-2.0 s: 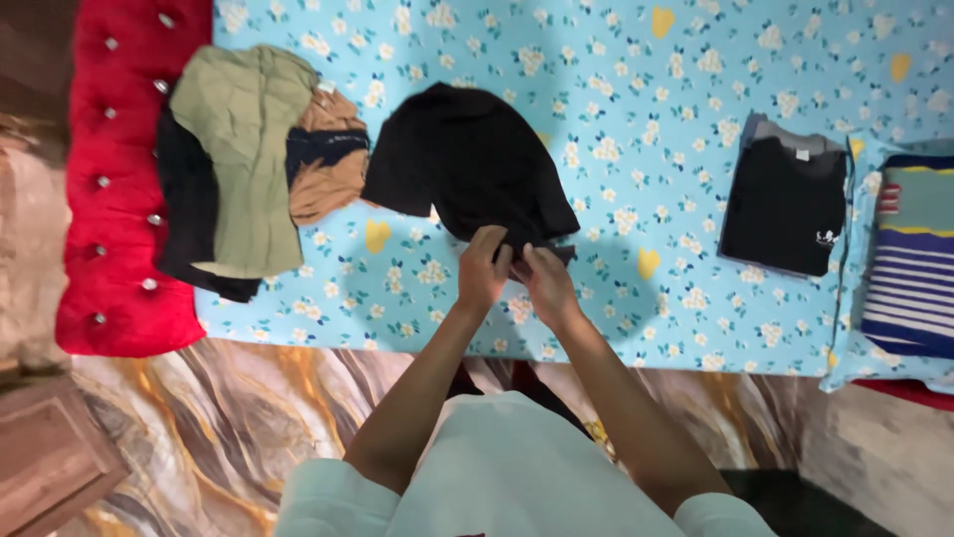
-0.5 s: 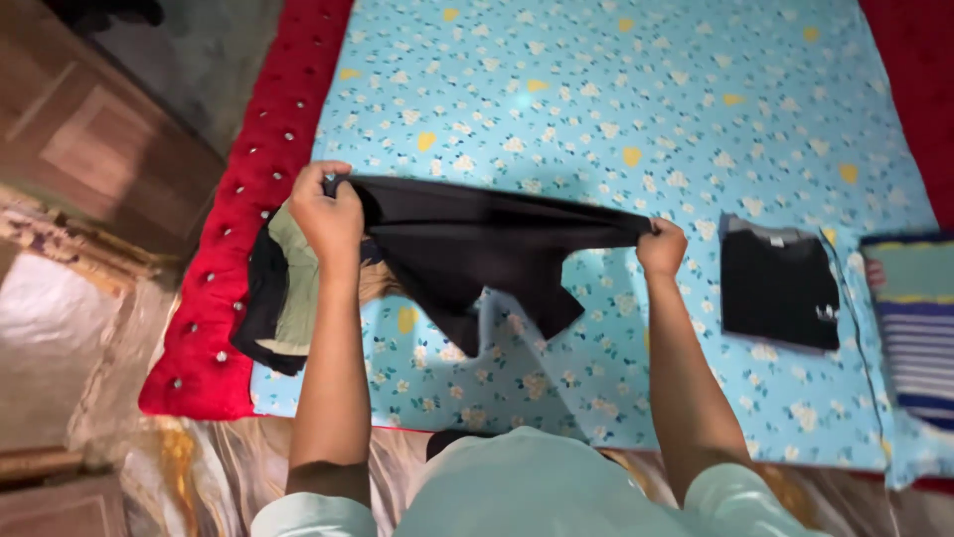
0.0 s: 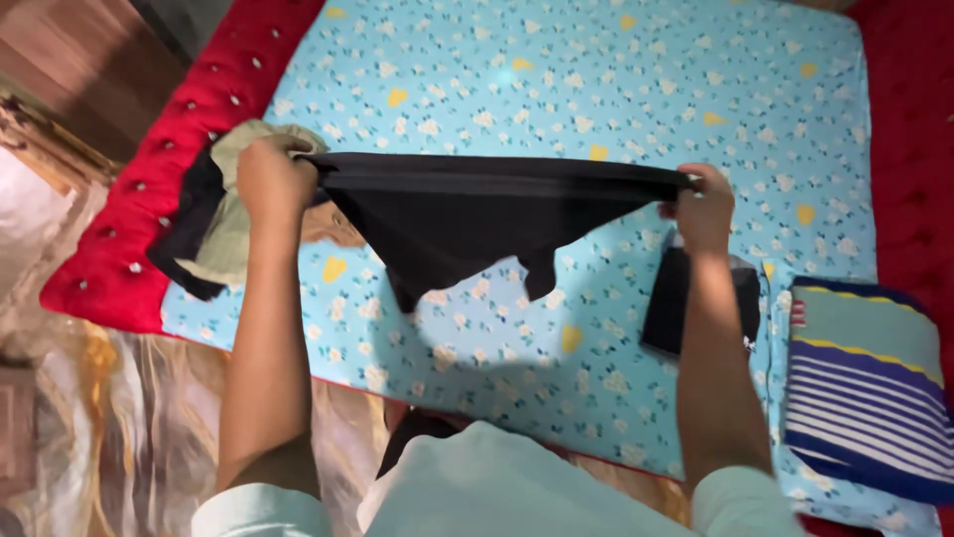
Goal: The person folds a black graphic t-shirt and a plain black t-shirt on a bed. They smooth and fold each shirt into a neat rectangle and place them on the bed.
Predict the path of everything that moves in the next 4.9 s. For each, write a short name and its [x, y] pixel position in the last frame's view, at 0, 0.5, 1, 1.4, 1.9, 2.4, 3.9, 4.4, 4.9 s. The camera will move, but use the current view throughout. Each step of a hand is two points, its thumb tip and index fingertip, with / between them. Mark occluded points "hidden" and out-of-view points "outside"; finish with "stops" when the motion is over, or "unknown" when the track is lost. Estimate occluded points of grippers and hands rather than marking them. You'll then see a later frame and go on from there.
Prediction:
plain black t-shirt: [477, 216] [531, 216] [483, 170] [414, 101] [461, 229] [500, 274] [504, 261] [521, 285] [510, 295]
left hand: [297, 155]/[305, 139] [315, 202]/[295, 202] [307, 137]/[313, 127] [237, 166]/[246, 120] [494, 372]/[484, 357] [582, 404]/[583, 403] [369, 313]/[369, 317] [392, 388]/[392, 391] [382, 299]/[378, 303]
right hand: [684, 181]/[679, 169] [799, 148]/[784, 145] [620, 79]/[612, 65] outside [618, 187]/[608, 183] [645, 242]/[646, 236] [587, 378]/[587, 380] [635, 390]/[635, 388] [625, 397]/[639, 396]

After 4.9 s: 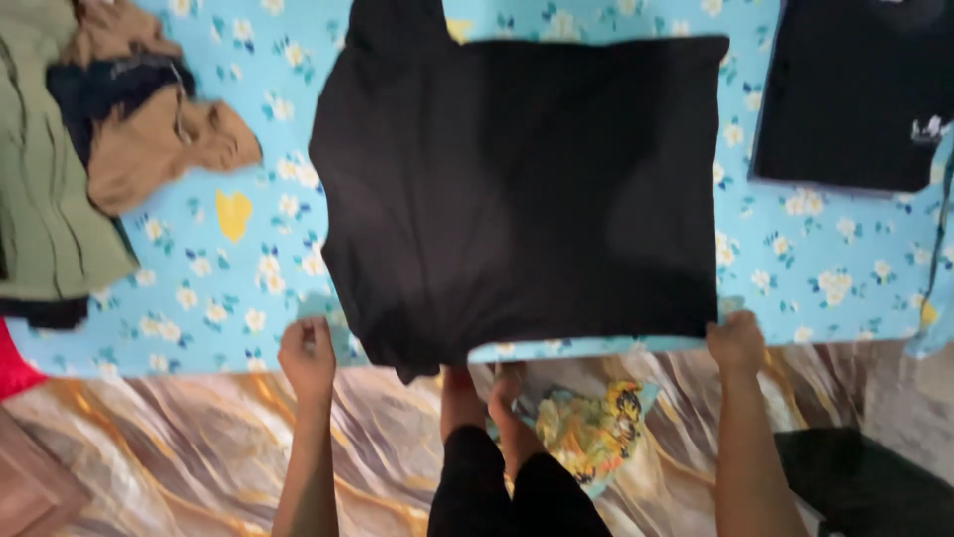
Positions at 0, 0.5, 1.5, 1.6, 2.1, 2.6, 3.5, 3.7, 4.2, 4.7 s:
plain black t-shirt: [514, 191] [516, 208] [523, 216] [528, 217] [519, 190] [513, 196] [508, 183] [514, 166] [503, 185] [503, 185]
left hand: [319, 320]/[317, 324] outside outside outside [340, 5]/[325, 20] outside/[302, 11] [325, 45]/[306, 37] [330, 15]/outside [409, 200]/[380, 167] [451, 268]/[433, 233]
right hand: [711, 322]/[732, 317] [663, 67]/[676, 16] outside outside [693, 23]/outside outside [739, 60]/[774, 34] [750, 45]/[797, 21] [623, 193]/[657, 152] [603, 281]/[624, 243]

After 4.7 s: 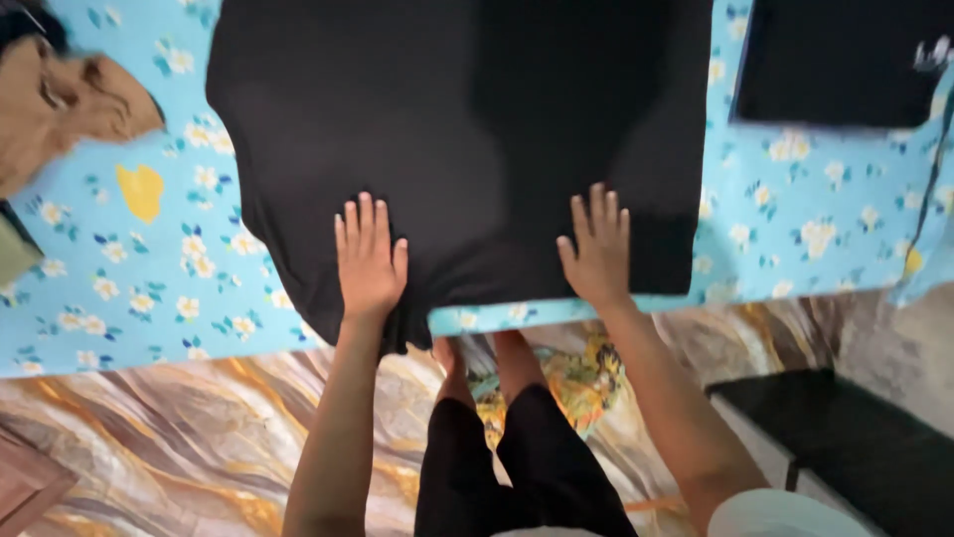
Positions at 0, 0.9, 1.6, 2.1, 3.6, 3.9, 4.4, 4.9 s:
plain black t-shirt: [462, 142] [469, 142] [453, 147] [467, 104] [464, 107] [468, 115] [468, 113] [456, 103]
left hand: [403, 240]/[378, 203] [312, 331]/[312, 343] [309, 360]/[316, 338] [249, 197]/[232, 203] [249, 266]/[251, 261] [246, 278]/[250, 275] [251, 275]/[238, 268] [277, 131]/[251, 102]
right hand: [573, 237]/[593, 194] [673, 257]/[684, 257] [662, 251]/[667, 254] [681, 163]/[691, 160] [675, 216]/[672, 211] [675, 216]/[674, 219] [679, 211]/[680, 208] [370, 179]/[390, 133]

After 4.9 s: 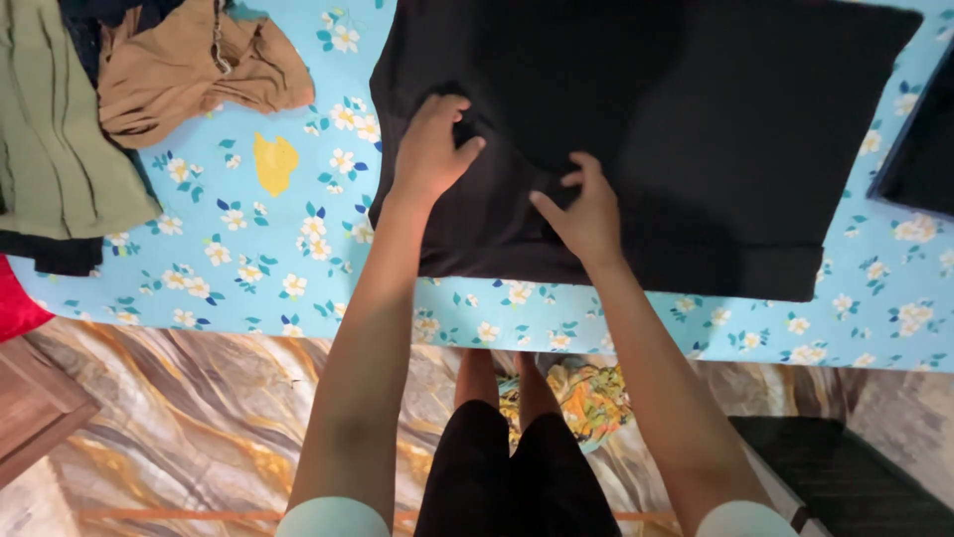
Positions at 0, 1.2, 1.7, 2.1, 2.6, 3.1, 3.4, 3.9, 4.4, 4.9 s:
plain black t-shirt: [619, 137] [616, 132] [607, 144] [611, 162] [597, 153] [594, 169] [594, 169] [594, 172] [578, 175] [573, 174]
left hand: [480, 134]/[468, 101] [448, 237]/[444, 232] outside outside [371, 7]/[368, 30] [435, 242]/[439, 214] [434, 239]/[446, 224] [448, 160]/[432, 139] [483, 234]/[481, 223] [461, 173]/[441, 131]
right hand: [540, 195]/[575, 157] [534, 281]/[539, 272] [792, 74]/[802, 55] [827, 37]/[830, 2] [827, 92]/[829, 105] [656, 226]/[657, 211] [494, 181]/[481, 115] [546, 154]/[562, 132] [486, 188]/[468, 170] [478, 191]/[465, 179]

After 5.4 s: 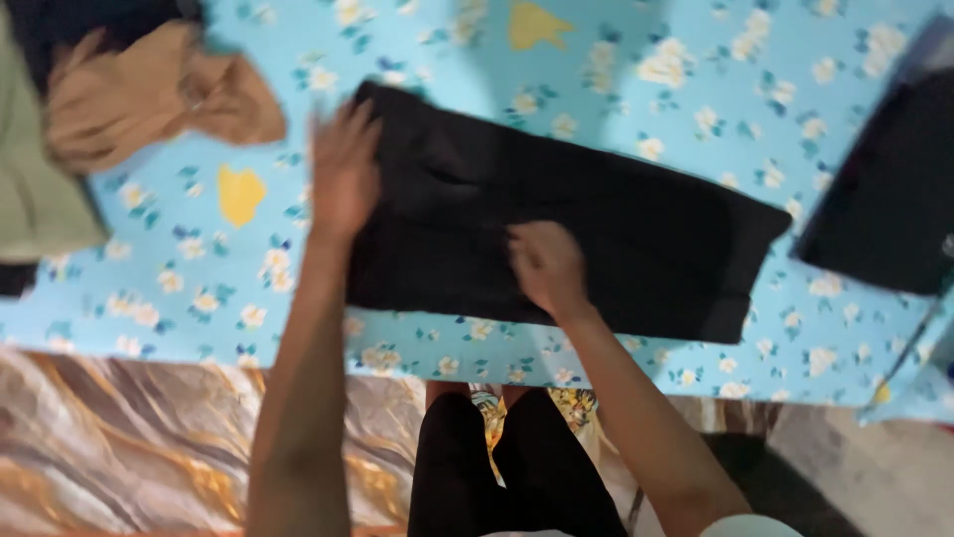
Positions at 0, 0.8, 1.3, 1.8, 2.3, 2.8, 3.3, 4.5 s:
plain black t-shirt: [552, 221] [552, 255] [539, 250] [541, 218] [518, 232] [531, 225] [530, 209] [531, 198]
left hand: [367, 163]/[377, 125] [443, 230]/[446, 222] [435, 240]/[439, 225] [446, 301]/[446, 292] [336, 280]/[334, 265] [356, 274]/[349, 270] [346, 258]/[332, 253] [415, 278]/[402, 271]
right hand: [517, 243]/[515, 230] [751, 280]/[755, 283] [740, 248]/[763, 239] [495, 271]/[494, 264] [411, 249]/[413, 233] [420, 192]/[431, 181] [423, 198]/[425, 173] [403, 239]/[406, 229]

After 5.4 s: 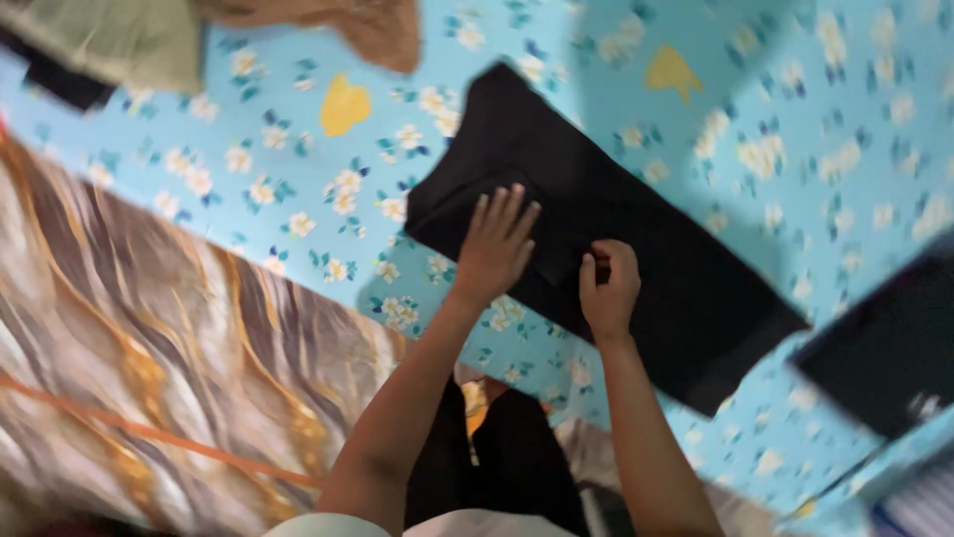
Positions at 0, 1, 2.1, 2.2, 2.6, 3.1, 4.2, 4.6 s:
plain black t-shirt: [596, 239] [596, 239] [572, 244] [574, 239] [572, 239] [543, 190] [528, 181] [515, 194]
left hand: [532, 245]/[535, 209] [660, 296]/[653, 290] [749, 407]/[773, 380] [756, 402]/[780, 377] [704, 432]/[750, 400] [438, 226]/[435, 211] [443, 200]/[421, 173] [505, 205]/[497, 182]
right hand: [588, 255]/[594, 246] [796, 377]/[806, 376] [824, 325]/[842, 320] [830, 328]/[856, 323] [848, 352]/[885, 330] [512, 99]/[527, 120] [626, 246]/[636, 266] [580, 320]/[587, 319]

